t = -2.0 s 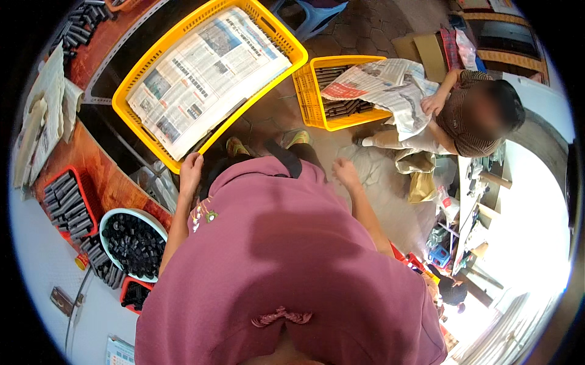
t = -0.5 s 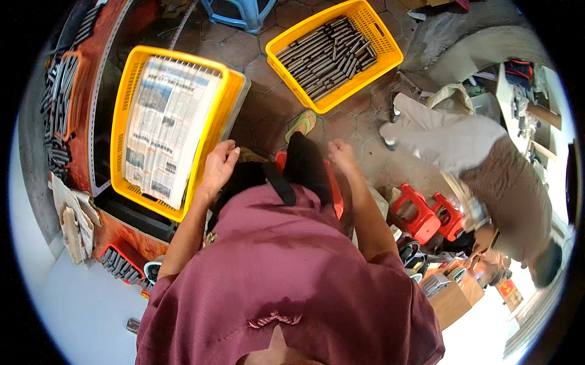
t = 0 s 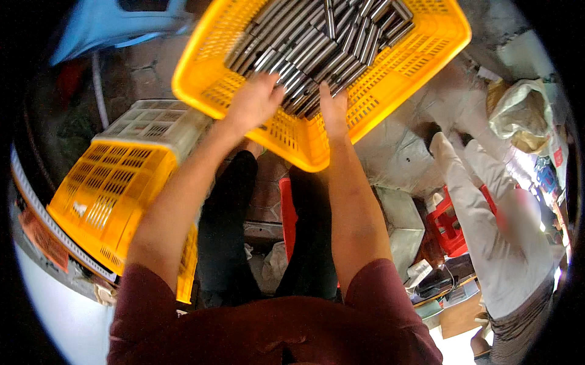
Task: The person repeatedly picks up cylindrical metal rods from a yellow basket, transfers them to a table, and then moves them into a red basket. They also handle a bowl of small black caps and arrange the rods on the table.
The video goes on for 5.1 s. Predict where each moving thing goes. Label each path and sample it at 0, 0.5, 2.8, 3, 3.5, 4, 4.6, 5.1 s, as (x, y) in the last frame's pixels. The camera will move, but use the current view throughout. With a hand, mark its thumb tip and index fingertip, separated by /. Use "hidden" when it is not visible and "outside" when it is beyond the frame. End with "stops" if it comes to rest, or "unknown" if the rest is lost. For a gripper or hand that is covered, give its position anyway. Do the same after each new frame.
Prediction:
bundle of metal rods: hidden (309, 63) (310, 76) (296, 118) (170, 349) (150, 342) (148, 330) (108, 299)
left hand: (283, 89)/(277, 80) (326, 41)/(309, 30) (319, 67)/(314, 55) (290, 119)/(279, 91) outside/(150, 337) (143, 354)/(139, 332) (142, 340)/(142, 324) (106, 307)/(104, 297)
right hand: (322, 83)/(343, 93) (331, 56)/(351, 71) (335, 73)/(319, 67) (325, 112)/(305, 102) (162, 355)/(159, 323) (138, 343)/(139, 324) (139, 331)/(142, 313) (104, 304)/(102, 288)

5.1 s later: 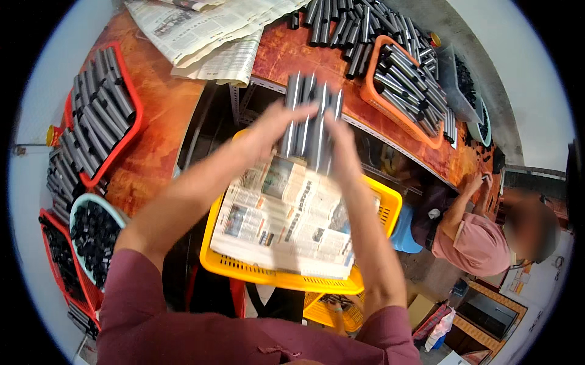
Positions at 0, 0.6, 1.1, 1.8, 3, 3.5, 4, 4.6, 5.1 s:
bundle of metal rods: (311, 120) (330, 57) hidden hidden hidden hidden hidden hidden hidden
left hand: (316, 107)/(318, 113) (342, 20)/(335, 21) (334, 24)/(304, 7) (326, 22)/(301, 13) (309, 26)/(302, 17) (301, 33)/(291, 25) (298, 40)/(285, 25) (291, 36)/(285, 38) (276, 45)/(265, 45)
right hand: (325, 115)/(320, 114) (350, 22)/(340, 29) (348, 24)/(349, 36) (351, 40)/(357, 39) (330, 49)/(346, 39) (307, 81)/(319, 58) (311, 59)/(320, 41) (320, 78)/(337, 61) (322, 271)/(337, 257)

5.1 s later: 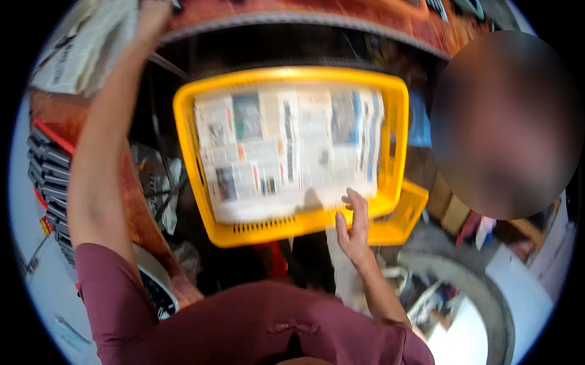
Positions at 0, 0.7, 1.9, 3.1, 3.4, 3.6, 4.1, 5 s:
bundle of metal rods: hidden hidden (360, 186) (363, 187) (362, 190) (368, 195) (387, 215) (406, 276)
left hand: (166, 1)/(159, 8) (321, 231)/(324, 211) (370, 183)/(370, 173) (373, 188)/(364, 182) (374, 190)/(365, 190) (379, 197)/(369, 193) (401, 215)/(391, 206) (420, 287)/(395, 260)
right hand: (339, 213)/(350, 191) (361, 254)/(360, 253) (360, 193)/(351, 199) (369, 191)/(362, 190) (366, 193)/(361, 188) (374, 199)/(366, 192) (392, 218)/(383, 212) (418, 273)/(409, 255)

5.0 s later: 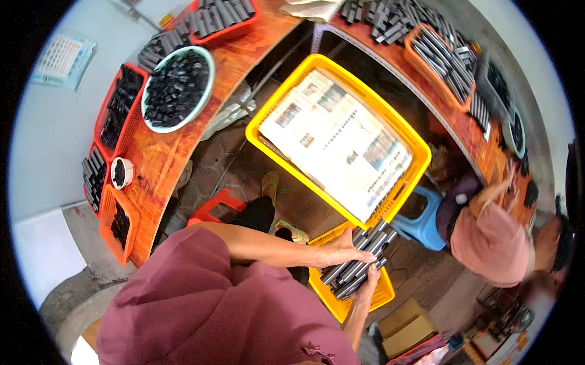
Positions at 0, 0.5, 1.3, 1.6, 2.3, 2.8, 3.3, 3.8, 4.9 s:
bundle of metal rods: (359, 260) (327, 179) (144, 46) (147, 51) (159, 47) (166, 43) (168, 44) hidden hidden
left hand: (374, 259)/(358, 234) (321, 165)/(311, 157) (131, 41)/(145, 41) (133, 45)/(147, 45) (149, 43)/(153, 55) (156, 44)/(146, 62) (159, 46)/(145, 63) (143, 59)/(137, 58) (281, 132)/(285, 126)
right hand: (372, 265)/(369, 254) (348, 179)/(346, 171) (142, 36)/(153, 39) (143, 40)/(156, 42) (147, 39)/(162, 33) (169, 35)/(181, 24) (171, 36)/(182, 19) (201, 38)/(205, 28) (269, 268)/(265, 267)

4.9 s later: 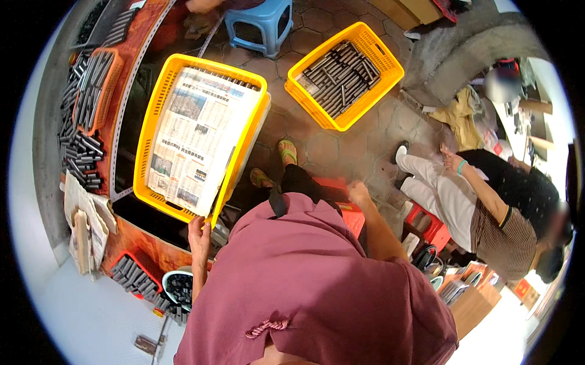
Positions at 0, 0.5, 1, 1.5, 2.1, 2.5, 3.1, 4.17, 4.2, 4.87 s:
left hand: (207, 224)/(203, 218) (210, 226)/(207, 222) (211, 216)/(209, 213) (225, 231)/(224, 229) (216, 237)/(219, 238) (219, 231)/(218, 230) (222, 235)/(222, 234) (214, 224)/(215, 223) (215, 222)/(216, 222) (214, 243)/(215, 239)
right hand: (347, 187)/(349, 189) (334, 215)/(334, 219) (335, 203)/(337, 205) (344, 173)/(343, 177) (325, 187)/(328, 185) (326, 198)/(327, 200) (320, 200)/(326, 205) (344, 193)/(343, 196) (346, 191)/(345, 194) (329, 196)/(331, 199)

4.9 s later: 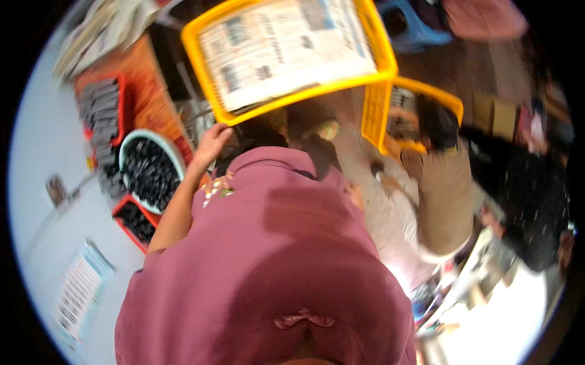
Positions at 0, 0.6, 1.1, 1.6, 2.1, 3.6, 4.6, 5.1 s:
left hand: (231, 131)/(230, 128) (226, 164)/(224, 157) (215, 149)/(215, 142) (217, 138)/(218, 132) (321, 120)/(317, 112) (406, 93)/(406, 90) (409, 102)/(411, 95) (412, 110)/(412, 108)
right hand: (345, 181)/(343, 185) (356, 148)/(356, 148) (349, 159)/(349, 162) (347, 164)/(347, 167) (370, 184)/(366, 187) (396, 120)/(398, 134) (396, 116)/(395, 131) (406, 114)/(402, 116)

